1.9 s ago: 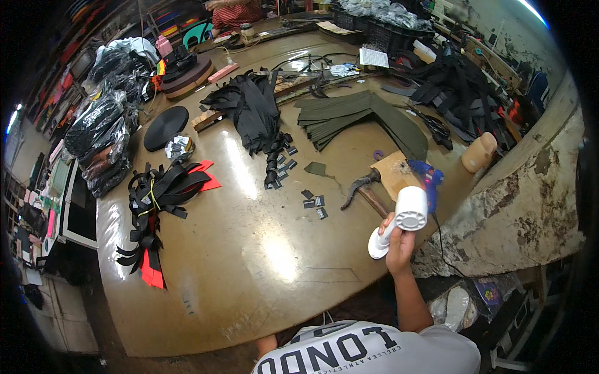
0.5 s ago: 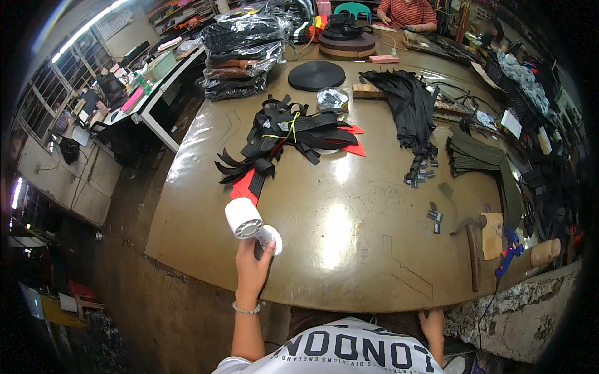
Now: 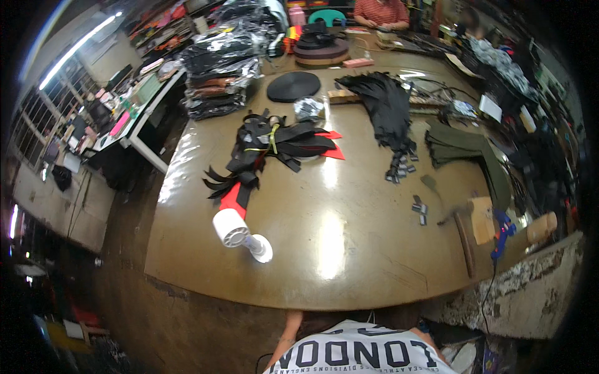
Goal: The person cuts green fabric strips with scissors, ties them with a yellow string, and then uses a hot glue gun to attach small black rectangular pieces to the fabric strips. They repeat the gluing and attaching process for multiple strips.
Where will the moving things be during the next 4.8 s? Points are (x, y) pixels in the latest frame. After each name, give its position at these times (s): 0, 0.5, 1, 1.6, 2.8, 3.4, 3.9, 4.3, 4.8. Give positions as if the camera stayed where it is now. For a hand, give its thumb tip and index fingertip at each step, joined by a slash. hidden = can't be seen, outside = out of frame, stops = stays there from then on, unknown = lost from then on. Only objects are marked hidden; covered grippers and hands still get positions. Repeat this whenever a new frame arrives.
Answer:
small cluster of black labels: (419, 209) (419, 209) (419, 209) (420, 210) (399, 180) stops
left hand: (288, 300)/(283, 295) (299, 326)/(297, 327) (369, 251)/(370, 249) (363, 242)/(368, 237) (364, 245)/(368, 239) (359, 245)/(364, 241) (353, 244)/(357, 240) stops
right hand: (405, 332)/(408, 333) (392, 313)/(380, 315) (401, 270)/(390, 271) (412, 221)/(419, 201) (420, 102)/(416, 96) (494, 117)/(492, 107) (520, 151)/(517, 146) (524, 156)/(522, 155) (523, 160)/(524, 153)

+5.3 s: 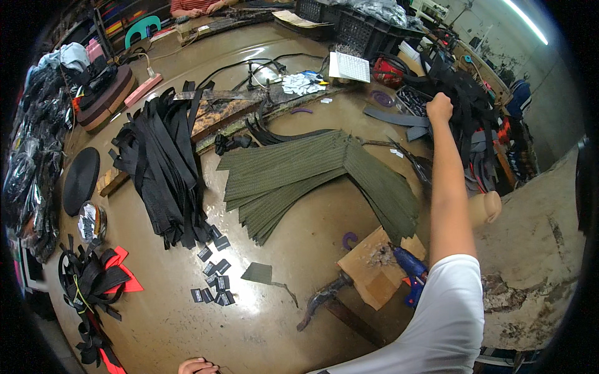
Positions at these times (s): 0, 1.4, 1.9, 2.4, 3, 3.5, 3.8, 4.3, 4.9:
handful of small black labels: (415, 101) hidden hidden (275, 177) (229, 275) (233, 274) (232, 275) (227, 273) (227, 273)
left hand: (213, 372)/(215, 369) (224, 370)/(224, 366) (221, 369)/(221, 366) (236, 317)/(200, 290) (242, 296)/(199, 254) (239, 299)/(206, 260) (236, 301)/(207, 264) (232, 315)/(210, 286) (225, 307)/(203, 278)

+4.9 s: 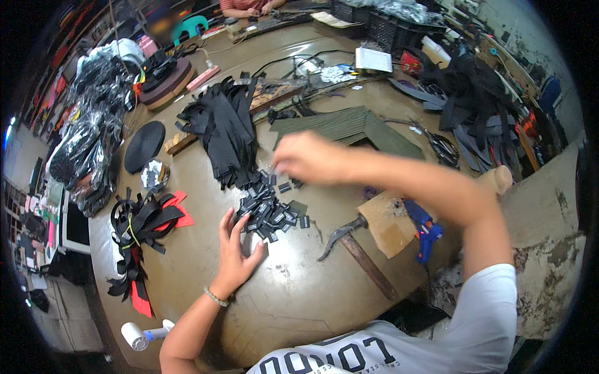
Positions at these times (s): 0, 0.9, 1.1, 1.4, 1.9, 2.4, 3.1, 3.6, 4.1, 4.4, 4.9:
left hand: (260, 244)/(247, 216) (247, 249)/(242, 233) (247, 250)/(243, 235) (248, 248)/(245, 234) (257, 242)/(250, 224) (254, 241)/(248, 225) (255, 246)/(250, 231) (257, 239)/(249, 222) (253, 255)/(249, 242) (261, 355)/(267, 351) (228, 369)/(235, 363)
right hand: (282, 169)/(279, 165) (423, 82)/(431, 93) (424, 93)/(427, 92) (433, 90)/(434, 87) (402, 59)/(401, 55) (268, 214)/(256, 205) (411, 96)/(406, 94) (299, 142)/(293, 140) (334, 218)/(350, 201) (371, 260)/(381, 246) (377, 254)/(388, 241)

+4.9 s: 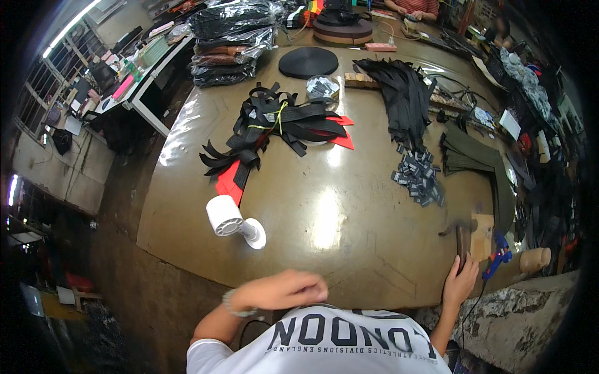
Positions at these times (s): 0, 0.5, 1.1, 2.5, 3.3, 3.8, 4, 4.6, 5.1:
black and red strap bundle tied with yellow string: (270, 126) (275, 125) (258, 57) (283, 70) stops
blue hot glue gun: (500, 253) (500, 253) (500, 253) (500, 253) (500, 253) (500, 253) (500, 253) (500, 253) (413, 252)
narrow black webbing strap: hidden hidden hidden hidden (362, 216) (352, 216) (351, 217) (353, 226) (352, 228)
left hand: (312, 300)/(314, 297) (249, 140)/(232, 113) (238, 70)/(229, 61) (138, 272)/(130, 267) (360, 231)/(358, 206) (326, 302)/(324, 304) (340, 275)/(342, 253) (344, 289)/(349, 256) (343, 294)/(350, 260)
right hand: (459, 258)/(468, 253) (459, 260)/(468, 255) (459, 263)/(467, 259) (364, 106)/(357, 96) (375, 209)/(372, 199) (351, 158)/(355, 155) (352, 156)/(356, 152) (501, 264)/(509, 266) (417, 263)/(430, 244)

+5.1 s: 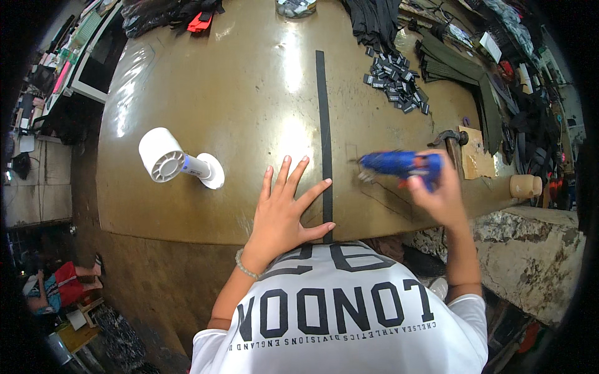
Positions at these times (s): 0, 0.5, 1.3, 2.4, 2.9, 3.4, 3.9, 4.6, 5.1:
blue hot glue gun: (404, 165) (374, 164) (365, 163) (492, 180) (492, 180) (492, 180) (492, 180) (492, 180) (496, 153)
V-shaped olive green fabric strip: hidden hidden hidden hidden (481, 75) (334, 160) (322, 158) stops
right hand: (412, 178)/(423, 156) (371, 178)/(384, 149) (362, 177)/(373, 149) (498, 180)/(500, 187) (478, 83)/(487, 86) (359, 162)/(353, 139) (328, 166)/(327, 150) (383, 163)/(392, 143) (485, 148)/(494, 150)

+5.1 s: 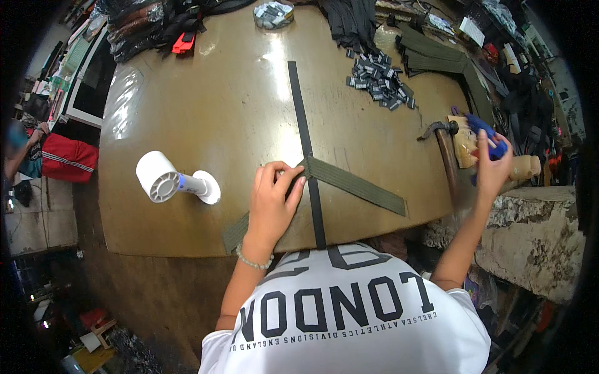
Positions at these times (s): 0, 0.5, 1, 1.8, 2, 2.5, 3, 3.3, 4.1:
blue hot glue gun: (488, 138) (344, 144) (345, 171) (492, 155) (491, 164) stops
small black rectangular label: hidden hidden hidden (409, 103) (410, 103) (405, 99) (355, 138) (384, 113) (388, 113)
right hand: (476, 135)/(486, 136) (340, 148)/(358, 134) (342, 180)/(360, 157) (470, 152)/(472, 160) (415, 104)/(420, 102) (410, 102)/(412, 98) (367, 144)/(365, 136) (391, 131)/(385, 120) (411, 110)/(408, 95)

